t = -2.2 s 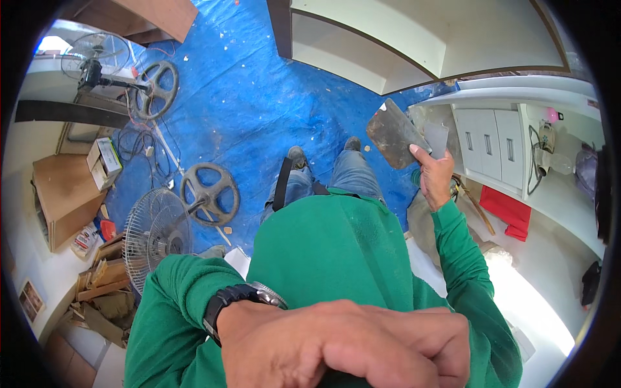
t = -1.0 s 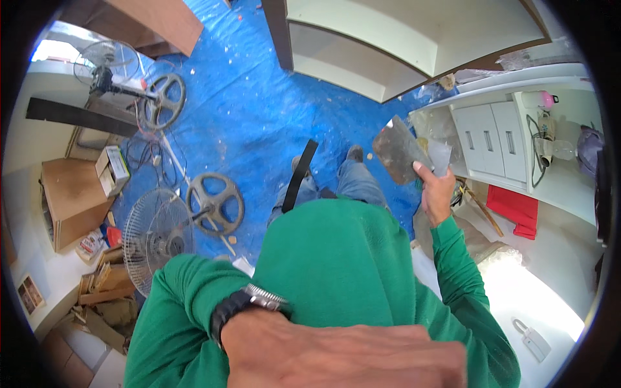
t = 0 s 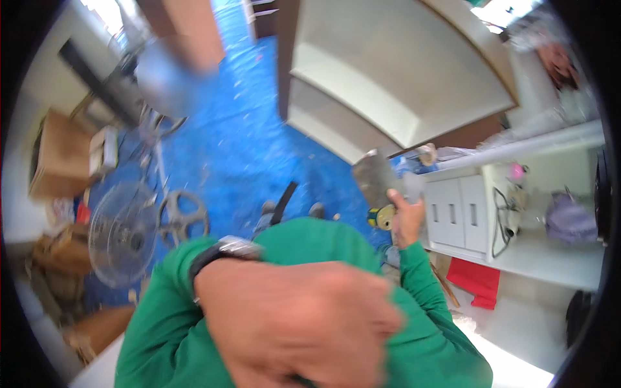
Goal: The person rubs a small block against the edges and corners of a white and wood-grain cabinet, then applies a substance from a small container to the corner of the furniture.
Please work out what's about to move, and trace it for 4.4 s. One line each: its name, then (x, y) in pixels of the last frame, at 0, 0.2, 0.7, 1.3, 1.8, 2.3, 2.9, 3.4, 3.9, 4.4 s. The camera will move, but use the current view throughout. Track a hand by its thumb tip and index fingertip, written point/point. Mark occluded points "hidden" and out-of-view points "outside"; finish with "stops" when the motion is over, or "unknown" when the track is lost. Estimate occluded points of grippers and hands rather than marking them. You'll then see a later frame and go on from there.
wide dark metal scraper blade: (376, 178) (394, 174) (354, 123) (292, 77) (292, 78) (308, 83) (304, 61) (286, 48) (271, 44) (279, 52)
small gray metal scraper blade: (412, 187) (427, 185) (397, 132) (333, 81) (335, 78) (350, 90) (352, 69) (339, 61) (326, 65) (319, 81)
left hand: outside/(296, 369) (356, 275)/(345, 267) (305, 152)/(307, 149) (211, 51)/(221, 42) unknown
right hand: (394, 191)/(403, 182) (409, 189)/(420, 176) (374, 139)/(388, 123) (305, 88)/(327, 77) (305, 85)/(328, 74) (321, 94)/(343, 84) (323, 71)/(345, 61) (309, 62)/(331, 53) (322, 60)/(322, 56) (304, 80)/(302, 80)

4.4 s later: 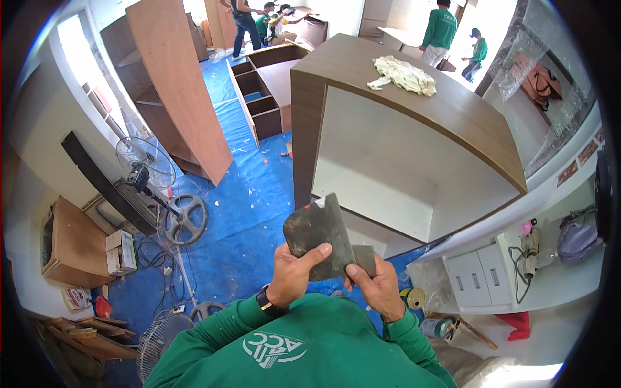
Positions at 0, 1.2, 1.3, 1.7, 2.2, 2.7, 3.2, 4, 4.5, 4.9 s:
wide dark metal scraper blade: (319, 238) (319, 229) (318, 230) (319, 229) (332, 241) (331, 229) (334, 227) (333, 229) (345, 250) (334, 226)
small gray metal scraper blade: (363, 262) (375, 254) (372, 254) (371, 255) (371, 257) (372, 258) (381, 262) (382, 250) (379, 260) (398, 245)
left hand: (326, 248)/(325, 234) (323, 236)/(322, 223) (323, 236)/(320, 223) (329, 237)/(328, 226) (338, 250)/(340, 239) (338, 240)/(339, 230) (339, 236)/(341, 221) (326, 224)/(331, 220) (347, 248)/(351, 241) (334, 228)/(337, 220)
right hand: (351, 267)/(346, 260) (364, 256)/(368, 238) (361, 255)/(366, 239) (357, 256)/(356, 244) (356, 269)/(358, 270) (357, 265)/(355, 263) (366, 262)/(367, 260) (378, 254)/(373, 248) (371, 259)/(371, 254) (399, 242)/(391, 235)

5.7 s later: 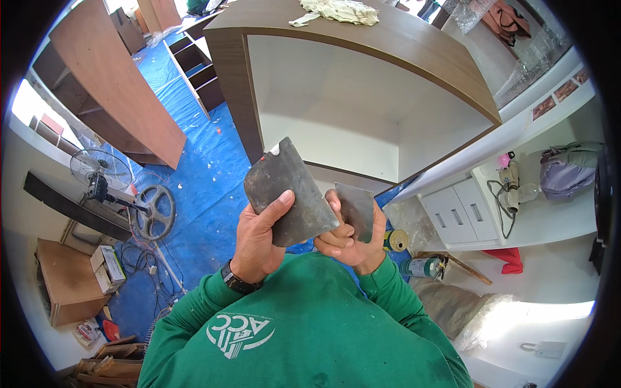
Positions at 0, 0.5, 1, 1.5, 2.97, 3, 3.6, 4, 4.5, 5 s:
wide dark metal scraper blade: (289, 193) (283, 193) (277, 191) (269, 190) (283, 200) (283, 198) (265, 178) (281, 201) (281, 194) (269, 185)
small gray metal scraper blade: (355, 210) (331, 205) (317, 213) (306, 208) hidden hidden (324, 208) (309, 204) (327, 219) (352, 190)
left hand: (286, 194)/(288, 184) (286, 197)/(285, 183) (285, 197)/(289, 185) (276, 193)/(279, 183) (291, 209)/(292, 198) (291, 207)/(292, 195) (269, 181)/(271, 171) (288, 203)/(291, 195) (283, 198)/(285, 185) (271, 186)/(272, 170)
right hand: (363, 195)/(343, 208) (342, 196)/(326, 182) (332, 207)/(335, 194) (298, 232)/(319, 192) (324, 235)/(337, 237) (324, 235)/(338, 237) (339, 222)/(326, 205) (324, 206)/(312, 186) (330, 212)/(316, 207) (352, 194)/(355, 194)

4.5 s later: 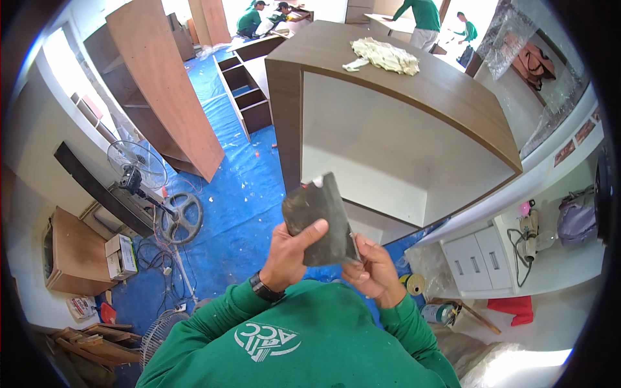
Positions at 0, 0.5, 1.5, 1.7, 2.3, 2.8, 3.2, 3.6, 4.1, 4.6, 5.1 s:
wide dark metal scraper blade: (319, 220) (310, 210) (312, 218) (301, 212) (315, 218) (312, 216) (306, 213) (313, 220) (323, 225) (334, 242) (327, 233)
small gray metal scraper blade: (356, 248) (382, 225) (365, 216) (374, 221) (372, 227) (375, 235) (370, 236) (369, 241) (361, 229) (371, 230) (383, 224)
left hand: (321, 224)/(324, 213) (312, 211)/(314, 198) (312, 225)/(316, 221) (301, 216)/(305, 207) (312, 223)/(320, 212) (315, 223)/(320, 212) (308, 217)/(311, 199) (315, 228)/(318, 204) (328, 239)/(331, 213) (334, 250)/(343, 222) (330, 240)/(336, 225)
right hand: (361, 242)/(348, 237) (382, 229)/(384, 229) (374, 230)/(376, 221) (382, 229)/(387, 223) (383, 227)/(386, 221) (378, 239)/(389, 234) (358, 261)/(373, 222) (371, 243)/(371, 234) (363, 233)/(365, 216) (371, 234)/(373, 217) (387, 230)/(388, 214)

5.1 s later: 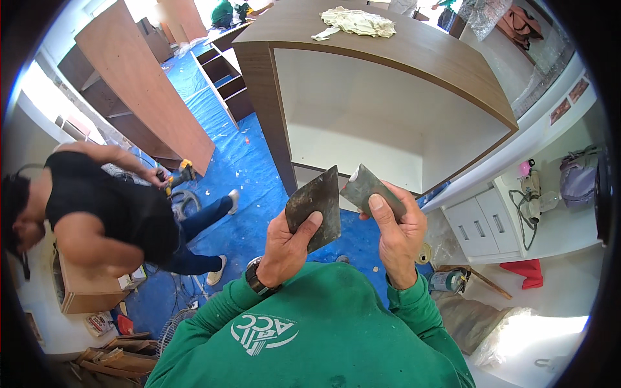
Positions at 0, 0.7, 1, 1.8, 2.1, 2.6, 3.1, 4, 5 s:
wide dark metal scraper blade: (314, 209) (292, 193) (290, 196) (305, 205) (308, 195) (283, 203) (283, 209) (277, 221) (279, 220)
small gray metal scraper blade: (371, 193) (332, 206) (349, 200) (339, 182) (338, 192) (336, 208) (336, 212) (327, 214) (321, 213)
left hand: (318, 216)/(322, 200) (283, 193)/(287, 181) (281, 194)/(286, 181) (308, 209)/(316, 195) (310, 208)/(312, 198) (279, 193)/(288, 184) (281, 198)/(287, 190) (275, 209)/(281, 199) (277, 210)/(283, 200)
right hand: (376, 198)/(376, 182) (340, 226)/(337, 201) (364, 214)/(347, 193) (349, 201)/(342, 177) (325, 205)/(316, 181) (356, 228)/(330, 214) (357, 230)/(331, 216) (352, 231)/(322, 220) (346, 231)/(319, 218)

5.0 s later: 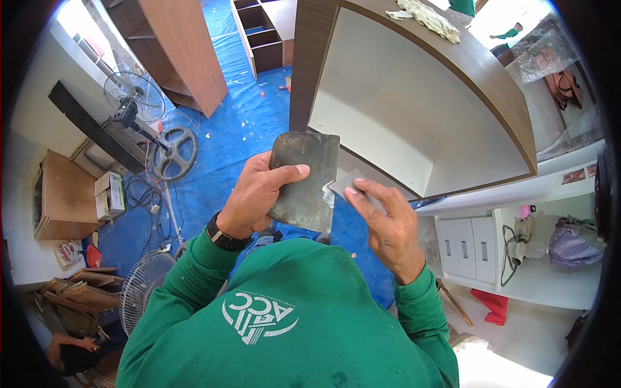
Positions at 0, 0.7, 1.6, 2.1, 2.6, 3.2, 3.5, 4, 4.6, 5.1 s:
wide dark metal scraper blade: (304, 180) (309, 177) (265, 157) (216, 185) (232, 180) (246, 173) (277, 160) (329, 145) (341, 153) (282, 151)
small gray metal scraper blade: (350, 186) (344, 196) (338, 165) (303, 175) (328, 162) (312, 168) (346, 168) (404, 193) (409, 186) (379, 282)
left hand: (306, 169)/(313, 160) (313, 165)/(318, 158) (261, 149)/(267, 134) (202, 178)/(210, 161) (227, 178)/(234, 160) (249, 169)/(256, 155) (270, 157)/(278, 148) (326, 138)/(333, 140) (339, 149)/(340, 138) (278, 145)/(282, 140)
right hand: (368, 212)/(350, 191) (364, 219)/(349, 201) (350, 179)/(337, 163) (308, 170)/(286, 161) (324, 161)/(310, 149) (336, 188)/(315, 178) (354, 196)/(344, 179) (391, 215)/(402, 201) (403, 213)/(412, 196) (380, 284)/(372, 282)

